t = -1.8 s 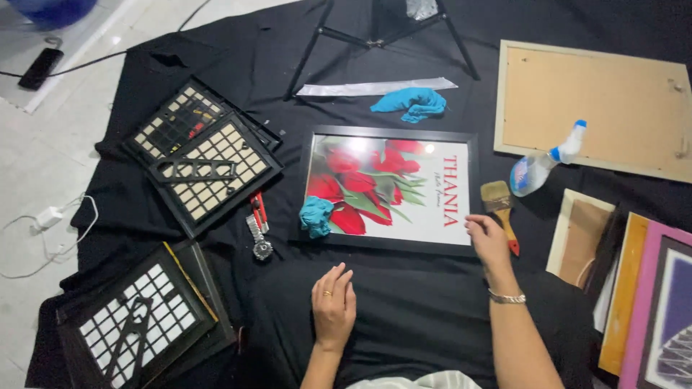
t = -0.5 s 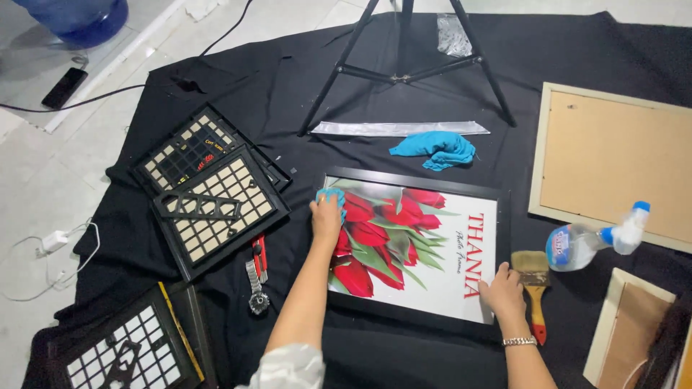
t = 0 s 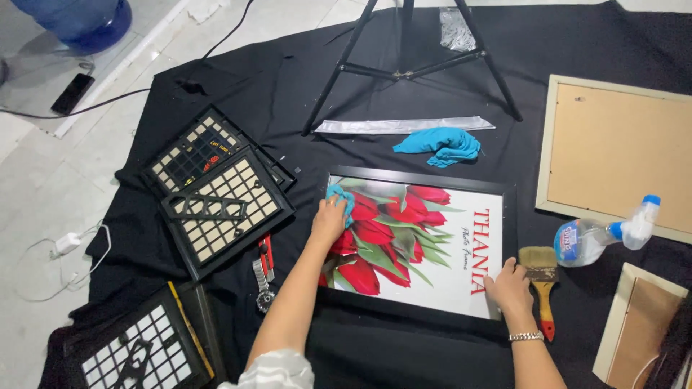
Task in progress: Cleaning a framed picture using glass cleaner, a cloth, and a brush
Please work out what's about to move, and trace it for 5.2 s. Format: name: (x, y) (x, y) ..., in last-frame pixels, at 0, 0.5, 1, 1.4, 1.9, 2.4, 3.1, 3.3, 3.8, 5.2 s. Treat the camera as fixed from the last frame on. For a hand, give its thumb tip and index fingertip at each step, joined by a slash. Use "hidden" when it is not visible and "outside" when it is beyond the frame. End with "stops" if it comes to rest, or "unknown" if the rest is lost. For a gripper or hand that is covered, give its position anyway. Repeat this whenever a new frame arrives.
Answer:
small crumpled blue cloth: (341, 203) (341, 271) (367, 189) (369, 203) (377, 273) (394, 189) (407, 284) (412, 266) (428, 195) (457, 201)
left hand: (345, 218)/(345, 202) (336, 282)/(348, 271) (367, 196)/(372, 186) (364, 214)/(374, 202) (373, 281)/(383, 275) (390, 196)/(399, 183) (397, 299)/(412, 290) (404, 277)/(419, 269) (421, 205)/(431, 193) (454, 208)/(456, 196)
right hand: (486, 276)/(514, 261) (484, 272)/(511, 257) (486, 275)/(512, 258) (484, 276)/(510, 258) (485, 276)/(508, 259) (483, 276)/(508, 258) (482, 275)/(504, 257) stops

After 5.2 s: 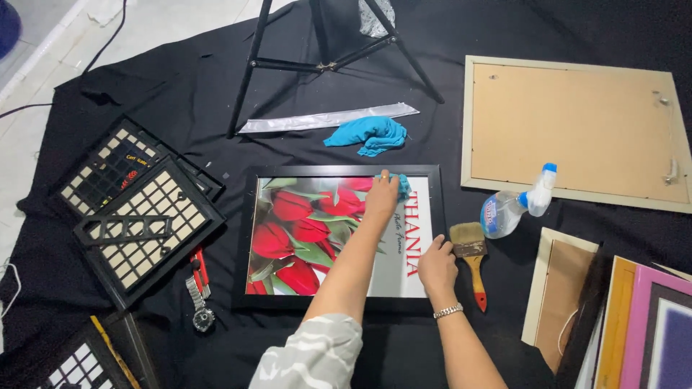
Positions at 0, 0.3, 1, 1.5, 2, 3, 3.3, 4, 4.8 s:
small crumpled blue cloth: (396, 187) (399, 201) (414, 237) (417, 186) (417, 264) (261, 267) (328, 260) (345, 253) (399, 237)
left hand: (395, 194)/(395, 182) (406, 220)/(412, 204) (413, 246)/(425, 235) (420, 203)/(429, 184) (427, 288)/(433, 272) (261, 281)/(271, 270) (330, 274)/(339, 263) (346, 260)/(349, 256) (411, 259)/(410, 242)
right hand: (430, 256)/(442, 237) (429, 257)/(443, 239) (438, 259)/(444, 239) (441, 258)/(443, 238) (448, 251)/(443, 237) (438, 247)/(442, 233) (440, 247)/(441, 234) stops

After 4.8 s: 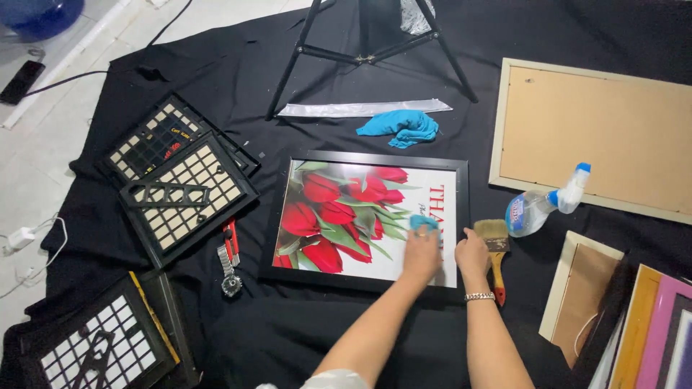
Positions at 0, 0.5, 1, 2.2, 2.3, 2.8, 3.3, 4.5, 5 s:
small crumpled blue cloth: (424, 227) (387, 220) (299, 210) (300, 199) (303, 199) (448, 196) (333, 188) (363, 181) (318, 173)
left hand: (434, 249)/(434, 232) (388, 229)/(393, 223) (307, 227)/(304, 205) (300, 213)/(301, 194) (312, 214)/(309, 193) (452, 215)/(460, 201) (332, 203)/(339, 191) (362, 190)/(367, 183) (324, 182)/(321, 169)

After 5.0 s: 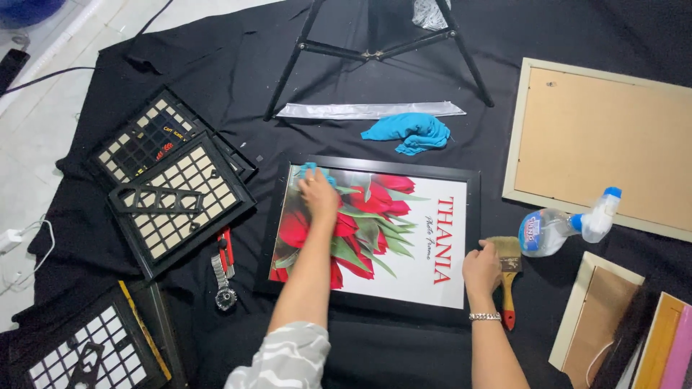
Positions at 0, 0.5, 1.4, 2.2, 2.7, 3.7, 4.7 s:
small crumpled blue cloth: (316, 177) (459, 186) (255, 219) (245, 237) stops
wooden paintbrush with red tip: (508, 271) (508, 271) (508, 271) (499, 253) (457, 214) (458, 201) (325, 273)
left hand: (321, 186)/(319, 171) (457, 207)/(463, 189) (258, 234)/(265, 218) (260, 247)/(259, 237) (272, 248)/(273, 241) (273, 247)/(277, 243) (268, 251)/(271, 245)
right hand: (478, 250)/(480, 242) (476, 250)/(479, 241) (480, 253)/(484, 243) (500, 262)/(518, 257) (467, 207)/(478, 204) (451, 201)/(457, 201) (335, 261)/(345, 262)

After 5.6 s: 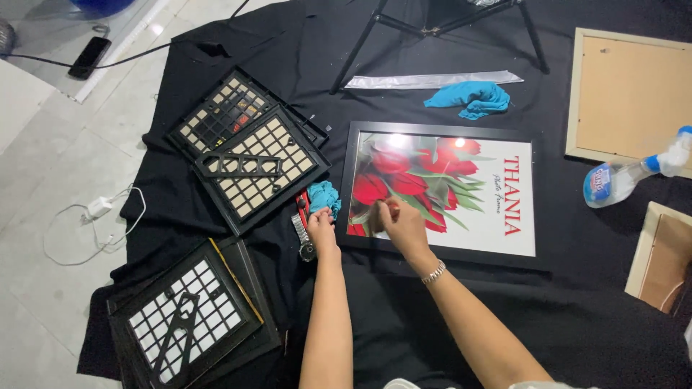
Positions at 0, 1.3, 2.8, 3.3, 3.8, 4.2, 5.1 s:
wooden paintbrush with red tip: (379, 214) (360, 148) (459, 153) (502, 160) (352, 143) (426, 174) (369, 171)
right hand: (377, 208)/(379, 208) (363, 150)/(360, 142) (474, 149)/(478, 145) (500, 158)/(503, 157) (359, 139)/(359, 138) (433, 166)/(433, 163) (368, 175)/(369, 171)

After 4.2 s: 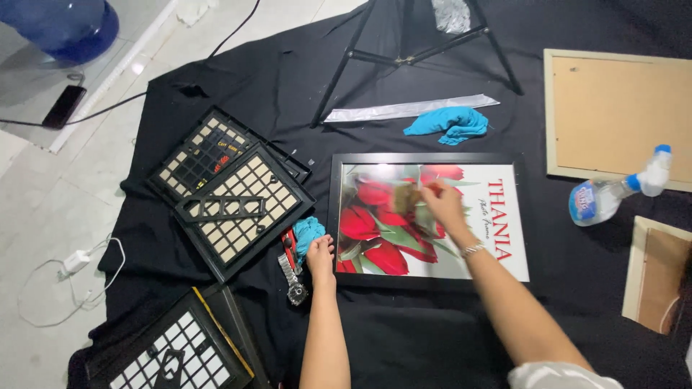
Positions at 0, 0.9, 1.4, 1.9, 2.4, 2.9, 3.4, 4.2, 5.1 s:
wooden paintbrush with red tip: (416, 197) (360, 199) (422, 224) (498, 232) (345, 226) (396, 245) (525, 250) (366, 253) (526, 231)
right hand: (423, 189)/(423, 186) (359, 203)/(360, 198) (431, 216)/(431, 213) (496, 232)/(498, 232) (352, 223)/(351, 218) (409, 238)/(408, 234) (520, 249)/(523, 249) (375, 251)/(374, 245) (520, 233)/(524, 235)

